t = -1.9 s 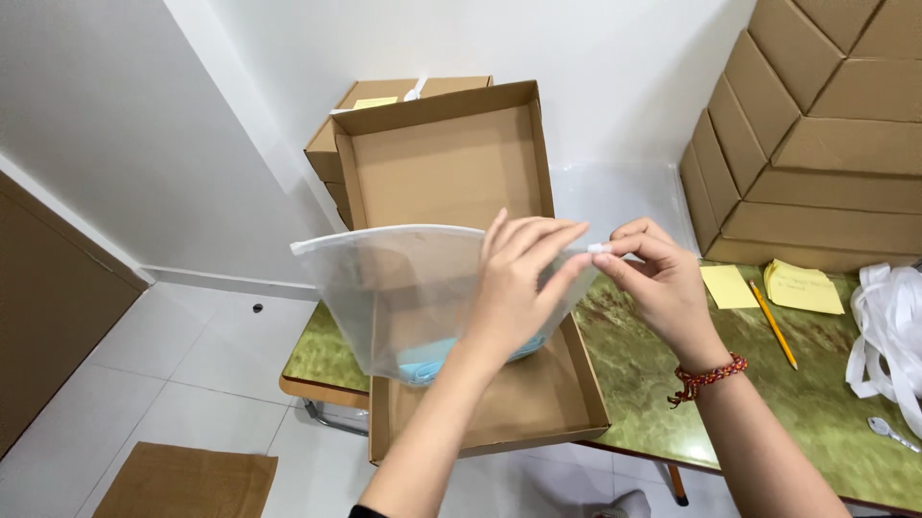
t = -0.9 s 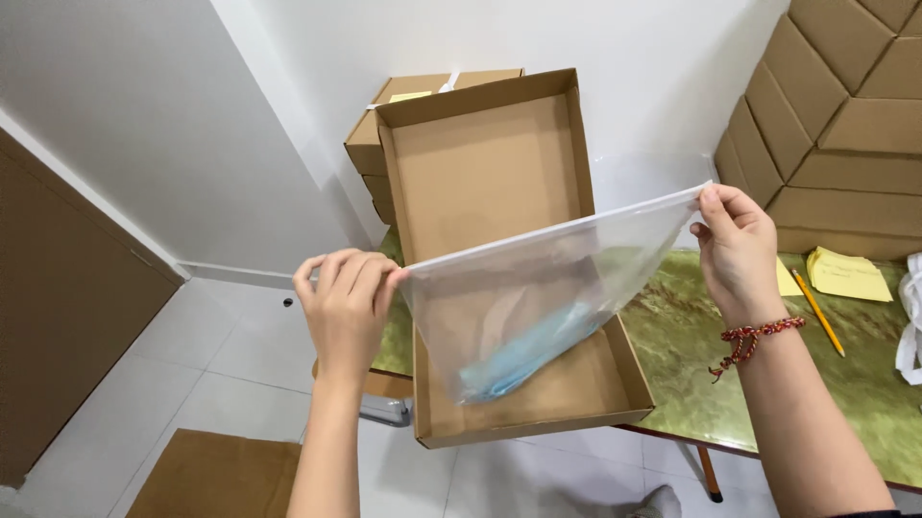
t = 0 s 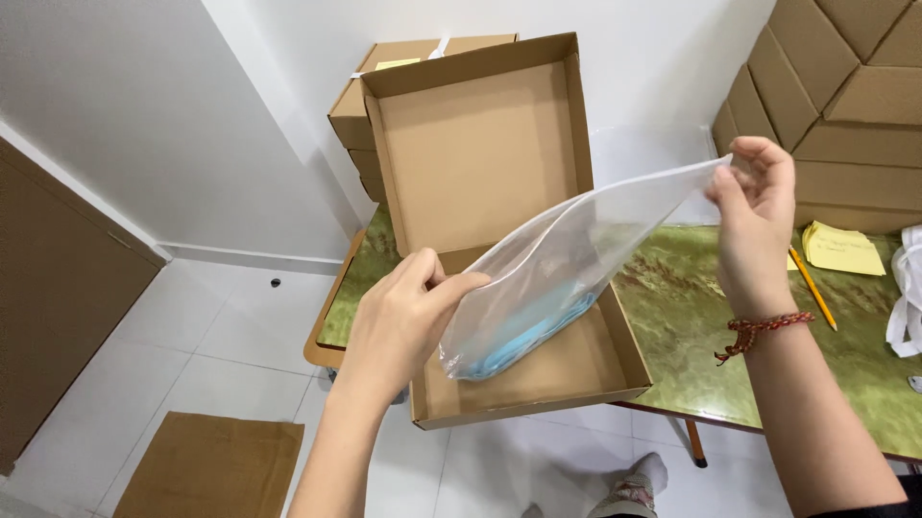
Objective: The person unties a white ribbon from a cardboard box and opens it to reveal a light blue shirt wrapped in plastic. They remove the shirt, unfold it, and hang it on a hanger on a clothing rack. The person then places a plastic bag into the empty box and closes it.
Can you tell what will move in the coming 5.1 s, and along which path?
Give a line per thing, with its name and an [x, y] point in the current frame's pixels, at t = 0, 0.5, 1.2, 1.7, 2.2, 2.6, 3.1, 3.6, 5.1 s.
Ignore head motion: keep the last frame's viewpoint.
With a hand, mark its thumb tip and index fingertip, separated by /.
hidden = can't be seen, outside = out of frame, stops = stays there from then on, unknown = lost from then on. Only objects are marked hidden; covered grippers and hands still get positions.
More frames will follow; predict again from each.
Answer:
clear plastic zip bag: [547, 273] [534, 285] [616, 404] [630, 415] [634, 322] [644, 316] [529, 332] [499, 306] [781, 333]
light blue polo shirt: [521, 332] [512, 337] [535, 333] [532, 350] [512, 295] [514, 262] [568, 285] [679, 266] outside
left hand: [433, 294]/[479, 280] [471, 276]/[476, 251] [450, 349]/[481, 352] [430, 346]/[457, 348] [400, 317]/[415, 310] [490, 331]/[490, 327] [363, 335]/[373, 333] [354, 354]/[372, 357] outside
right hand: [721, 171]/[738, 145] [580, 298]/[597, 295] [562, 383]/[548, 344] [569, 364]/[548, 310] [508, 340]/[527, 331] [506, 287]/[511, 291] [597, 309]/[595, 270] [734, 291]/[729, 248] outside

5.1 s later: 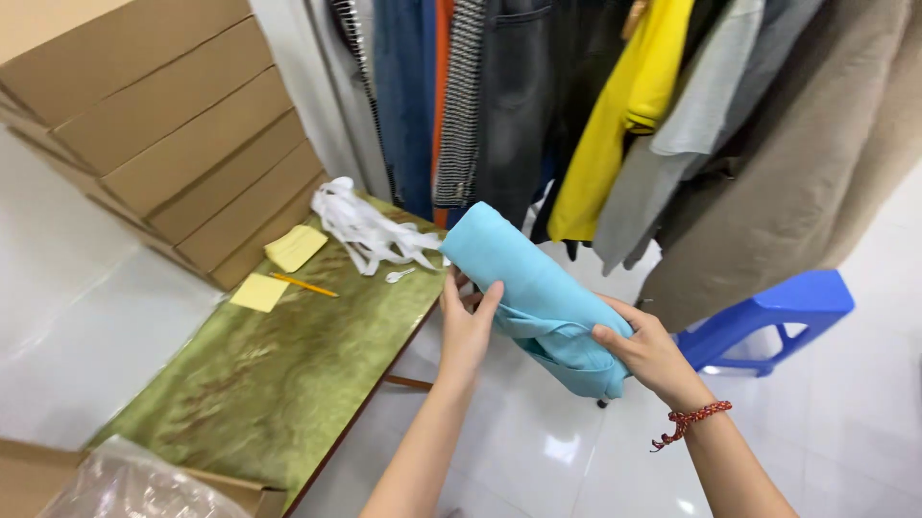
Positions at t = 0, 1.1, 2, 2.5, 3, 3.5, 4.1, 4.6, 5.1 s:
light blue polo shirt: [540, 302] [638, 322] [657, 332] [598, 360] [615, 354] [651, 342] [616, 285] [595, 193] [626, 140]
left hand: [503, 284]/[452, 262] [566, 296]/[554, 295] [556, 320]/[590, 274] [564, 305]/[584, 288] [558, 293]/[559, 274] [579, 282]/[589, 303] [600, 207]/[598, 227] [615, 138]/[603, 148] [625, 126]/[622, 126]
right hand: [584, 328]/[580, 293] [720, 290]/[708, 269] [673, 298]/[673, 294] [678, 356]/[742, 233] [664, 301]/[669, 251] [662, 307]/[682, 233] [683, 188]/[665, 164] outside outside

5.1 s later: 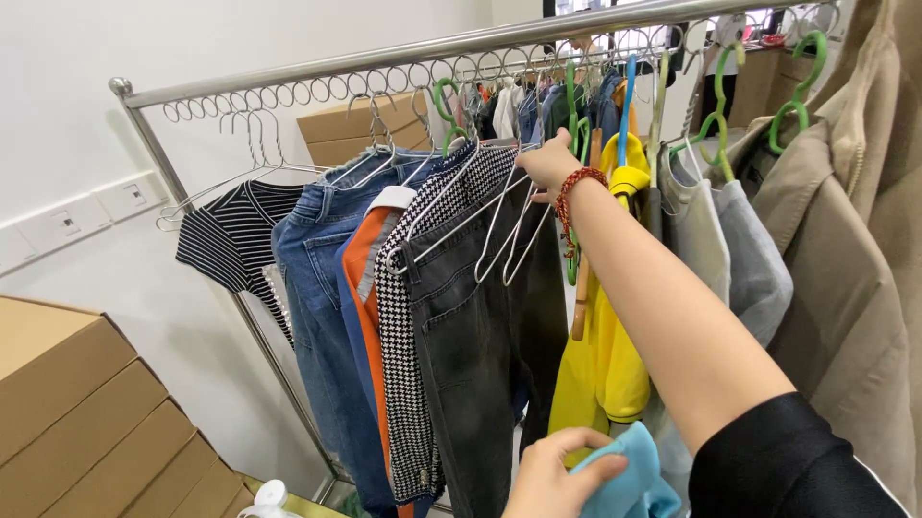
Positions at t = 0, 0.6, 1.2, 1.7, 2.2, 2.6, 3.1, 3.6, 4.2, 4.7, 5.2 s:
light blue polo shirt: [627, 482] [569, 500] outside outside outside outside outside outside [572, 505] [547, 457] [498, 369]
silver wire hanger: [536, 209] [568, 214] [743, 372] [699, 425] [719, 459] [688, 491] [636, 439] [535, 386] [574, 372] [533, 266] [518, 182]
left hand: [620, 463]/[614, 454] [567, 392]/[570, 397] [594, 417]/[600, 419] [527, 426]/[534, 426] [524, 457]/[528, 460] [574, 490]/[579, 476] [513, 430]/[527, 422] [462, 395]/[470, 381] [503, 369]/[517, 357] [459, 343]/[473, 331] [428, 366]/[445, 353]
right hand: [519, 160]/[564, 128] [572, 124]/[576, 138] [784, 363]/[773, 398] [726, 431]/[717, 455] [741, 455]/[739, 483] [709, 497]/outside outside/[751, 516] outside outside [569, 415]/[541, 380] [475, 284]/[479, 285]

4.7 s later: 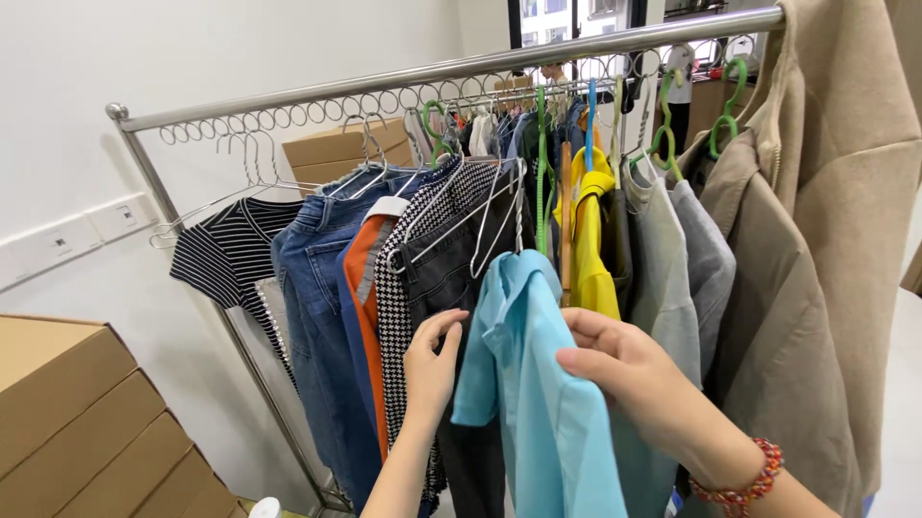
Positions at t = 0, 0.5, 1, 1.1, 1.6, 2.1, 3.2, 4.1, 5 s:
light blue polo shirt: [540, 396] [491, 349] [486, 357] [484, 364] [511, 355] [535, 340] [531, 318] hidden hidden
silver wire hanger: [519, 248] [500, 184] [490, 215] [488, 219] [524, 193] [528, 188] [522, 151] hidden hidden
left hand: [455, 326]/[467, 316] [429, 345]/[443, 335] [433, 343]/[434, 322] [439, 345]/[438, 320] [442, 327]/[445, 308] [461, 253]/[441, 227] [486, 264]/[489, 267] outside unknown
right hand: [557, 355]/[532, 336] [467, 273]/[470, 274] [425, 353]/[424, 335] [427, 353]/[433, 340] [497, 287]/[495, 272] [513, 290]/[512, 272] [492, 240]/[488, 236] outside unknown

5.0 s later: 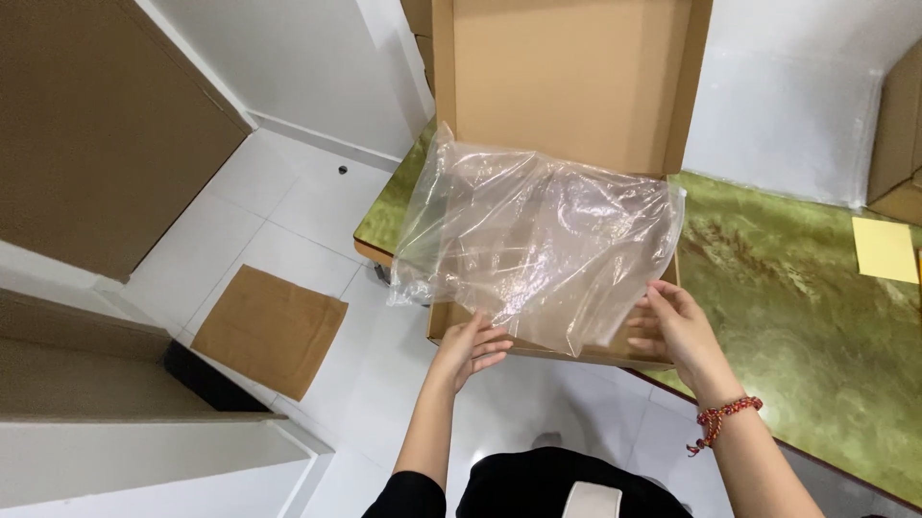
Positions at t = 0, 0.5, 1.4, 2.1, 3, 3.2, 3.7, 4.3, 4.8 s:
clear plastic zip bag: [536, 242] [546, 254] [574, 302] [599, 318] [597, 363] [608, 357] [572, 346] [552, 344] [559, 355]
left hand: [480, 307]/[492, 325] [421, 288]/[434, 300] [404, 322]/[398, 307] [432, 264]/[440, 262] [610, 289]/[605, 290] [613, 284]/[620, 289] [564, 265]/[572, 272] [554, 269]/[555, 282] [555, 291]/[561, 308]
right hand: [650, 288]/[651, 286] [677, 326]/[701, 261] [711, 281]/[706, 275] [776, 279]/[768, 281] [615, 283]/[597, 281] [618, 271]/[607, 274] [594, 273]/[588, 286] [569, 280]/[564, 288] [568, 302]/[561, 302]

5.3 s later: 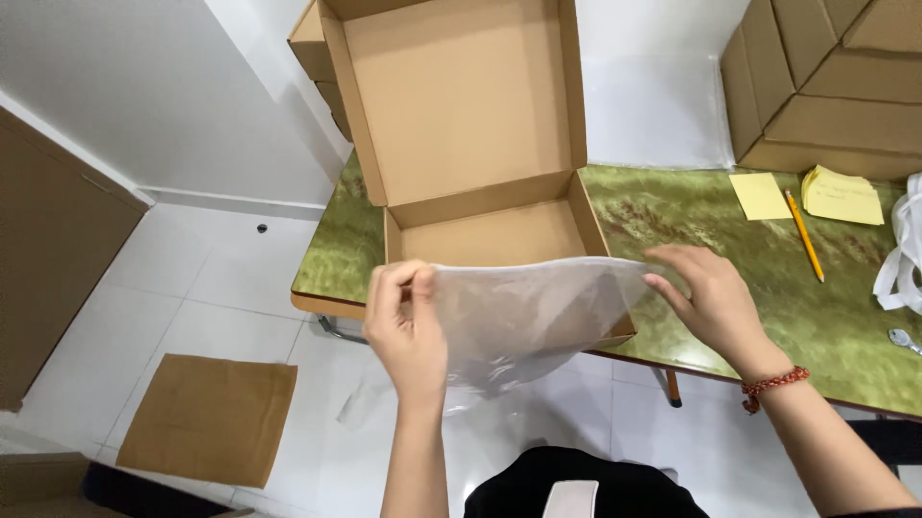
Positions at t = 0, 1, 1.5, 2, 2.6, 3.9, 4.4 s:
clear plastic zip bag: [511, 319] [626, 295] [573, 287] [508, 309] [519, 308] [908, 123] [727, 6]
left hand: [423, 268]/[433, 278] [493, 377]/[478, 354] [361, 288]/[367, 293] [352, 294]/[367, 310] [392, 377]/[392, 391] [645, 162]/[646, 160] [568, 73]/[564, 76]
right hand: [647, 281]/[647, 255] [720, 186]/[716, 203] [686, 206]/[696, 215] [626, 240]/[624, 265] [648, 269]/[640, 284] outside outside

